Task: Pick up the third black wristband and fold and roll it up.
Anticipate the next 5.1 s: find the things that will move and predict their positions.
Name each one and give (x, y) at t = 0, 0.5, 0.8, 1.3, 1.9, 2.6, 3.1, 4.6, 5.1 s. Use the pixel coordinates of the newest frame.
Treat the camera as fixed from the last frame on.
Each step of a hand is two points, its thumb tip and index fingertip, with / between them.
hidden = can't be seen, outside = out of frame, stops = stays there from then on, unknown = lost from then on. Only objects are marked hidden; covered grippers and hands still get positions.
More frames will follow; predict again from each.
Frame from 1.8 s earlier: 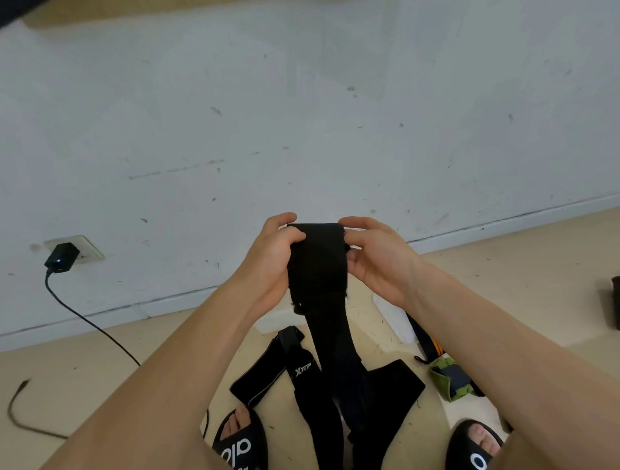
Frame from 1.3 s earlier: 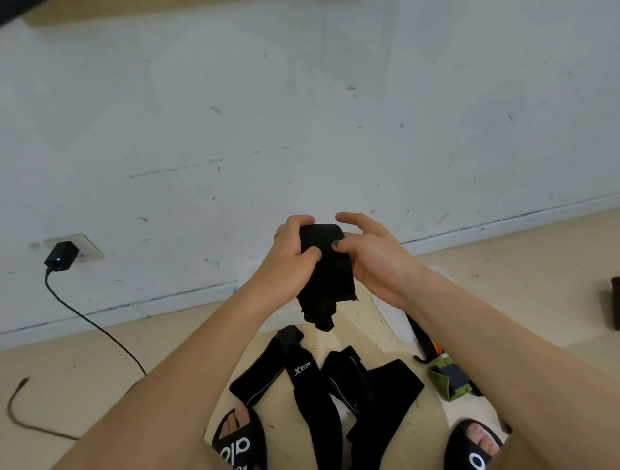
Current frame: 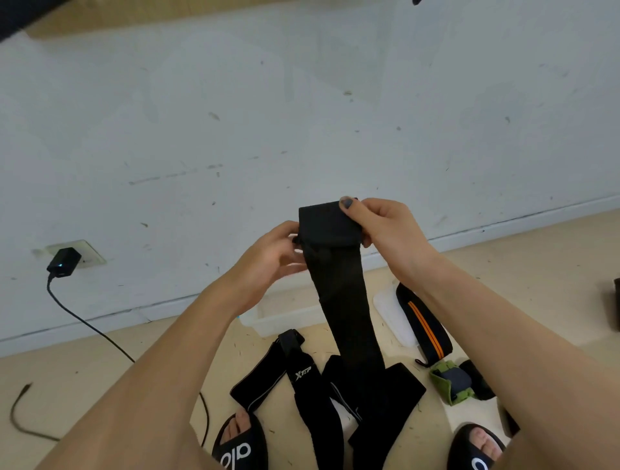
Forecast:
black wristband with yellow lettering: (337, 276) (339, 270) (335, 271) (331, 271) (329, 273) (326, 283) (315, 244) (335, 276) (329, 276)
left hand: (294, 258)/(318, 233) (332, 245)/(341, 239) (325, 218)/(339, 229) (279, 202)/(309, 210) (300, 219)/(300, 204) (287, 214)/(288, 208) (321, 239)/(312, 199) (289, 235)/(314, 233) (316, 237)/(300, 214)
right hand: (343, 199)/(361, 235) (349, 188)/(367, 221) (353, 184)/(332, 208) (326, 253)/(321, 245) (317, 267)/(322, 245) (320, 294)/(311, 288) (337, 205)/(319, 216) (338, 238)/(330, 237) (334, 235)/(329, 239)

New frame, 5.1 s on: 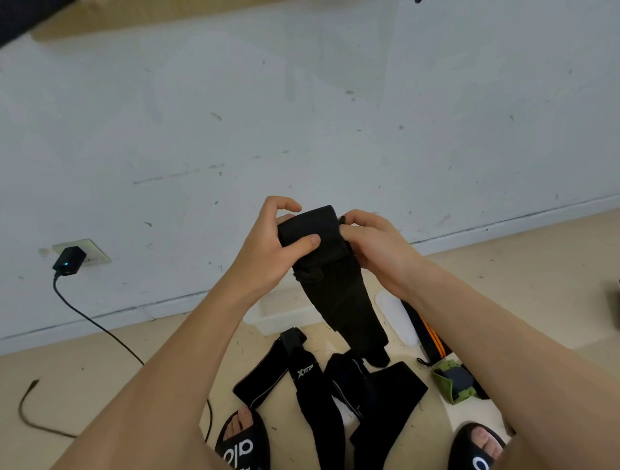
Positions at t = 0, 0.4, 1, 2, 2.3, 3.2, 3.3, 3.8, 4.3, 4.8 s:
black wristband with yellow lettering: (330, 276) (324, 281) (324, 285) (332, 273) (334, 269) (326, 266) (329, 271) (331, 281) (322, 281) (317, 277)
left hand: (317, 237)/(301, 214) (313, 230)/(310, 223) (312, 235)/(322, 231) (294, 204)/(306, 213) (300, 216)/(309, 223) (311, 218)/(294, 208) (315, 218)/(301, 203) (317, 225)/(316, 203) (318, 214)/(314, 218) (318, 225)/(322, 220)
right hand: (335, 235)/(330, 239) (330, 224)/(317, 221) (333, 223)/(320, 228) (348, 209)/(335, 216) (350, 193)/(333, 220) (334, 216)/(327, 218) (340, 218)/(331, 220) (340, 217)/(330, 219) (332, 222)/(319, 220) (327, 230)/(318, 211)

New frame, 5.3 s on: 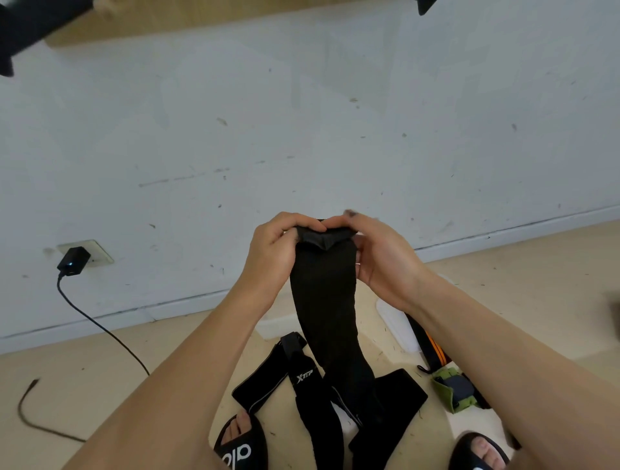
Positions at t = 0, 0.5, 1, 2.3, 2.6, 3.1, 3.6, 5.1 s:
black wristband with yellow lettering: (325, 291) (326, 282) (322, 288) (331, 288) (327, 279) (329, 283) (332, 274) (326, 273)
left hand: (295, 236)/(327, 228) (317, 230)/(314, 223) (301, 233)/(323, 226) (323, 235)/(326, 225) (316, 232)/(329, 222) (315, 228)/(324, 211) (314, 222)/(322, 219) (306, 228)/(310, 215)
right hand: (344, 224)/(320, 229) (340, 230)/(333, 224) (336, 228)/(327, 221) (337, 220)/(328, 226) (338, 230)/(333, 223) (334, 228)/(335, 210) (335, 233)/(338, 215) (337, 212)/(334, 198)

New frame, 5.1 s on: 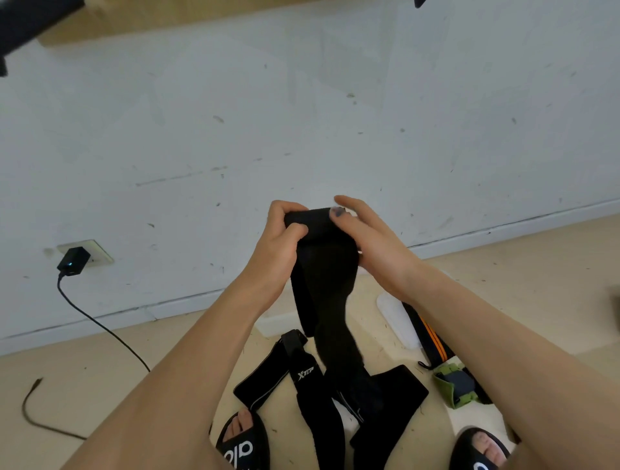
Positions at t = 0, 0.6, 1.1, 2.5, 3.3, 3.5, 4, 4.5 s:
black wristband with yellow lettering: (324, 269) (325, 275) (331, 270) (321, 282) (316, 269) (333, 274) (331, 279) (322, 275)
left hand: (303, 225)/(307, 212) (314, 236)/(321, 214) (313, 223)/(317, 207) (311, 236)/(312, 209) (299, 221)/(303, 209) (329, 235)/(328, 228) (328, 231)/(328, 226) (328, 242)/(306, 206)
right hand: (334, 208)/(331, 195) (334, 209)/(328, 230) (330, 216)/(329, 218) (332, 219)/(330, 227) (365, 184)/(339, 197) (354, 187)/(332, 202) (344, 198)/(332, 215) (329, 215)/(323, 220)

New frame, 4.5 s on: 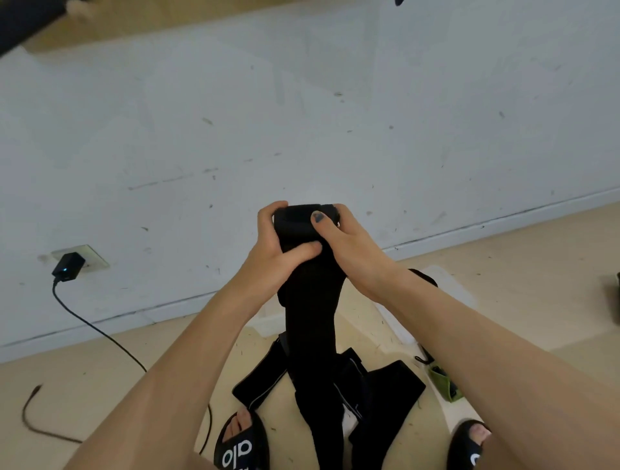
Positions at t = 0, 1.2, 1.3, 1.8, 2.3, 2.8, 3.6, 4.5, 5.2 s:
black wristband with yellow lettering: (311, 271) (306, 257) (304, 257) (308, 258) (308, 260) (308, 271) (303, 253) (297, 249) (296, 253)
left hand: (315, 239)/(294, 204) (283, 201)/(294, 202) (283, 202)/(294, 202) (292, 225)/(294, 202) (290, 206)/(298, 210) (287, 220)/(290, 207) (291, 218)/(293, 215) (278, 214)/(283, 200) (290, 226)/(287, 209)
right hand: (316, 212)/(311, 218) (314, 209)/(315, 215) (312, 212)/(310, 213) (312, 211)/(310, 207) (306, 221)/(308, 211) (308, 217)/(309, 217) (306, 217)/(308, 219) (299, 211)/(300, 228) (299, 219)/(296, 222)

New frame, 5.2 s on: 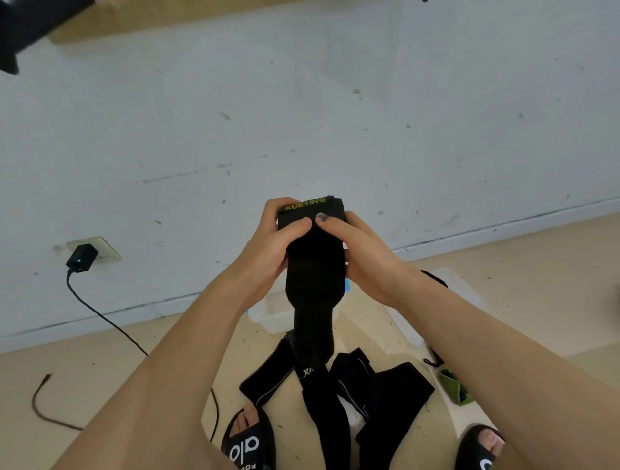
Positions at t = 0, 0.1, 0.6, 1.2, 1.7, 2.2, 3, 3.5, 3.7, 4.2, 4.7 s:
black wristband with yellow lettering: (314, 250) (314, 251) (318, 251) (299, 231) (303, 252) (324, 255) (333, 265) (362, 281) (376, 302) (409, 377) (499, 389)
left hand: (309, 223)/(306, 206) (313, 234)/(308, 208) (313, 222)/(311, 209) (295, 223)/(283, 205) (306, 242)/(311, 234) (314, 233)/(326, 246) (329, 236)/(332, 239) (351, 251)/(357, 250) (369, 266)/(373, 271) (407, 340)/(415, 361) (416, 385)/(413, 392)
right hand: (319, 216)/(314, 219) (321, 211)/(310, 223) (317, 219)/(317, 218) (324, 236)/(317, 219) (329, 252)/(314, 249) (334, 226)/(324, 241) (344, 232)/(329, 235) (376, 239)/(360, 237) (385, 264)/(369, 271) (409, 411)/(421, 370) (487, 420)/(508, 405)

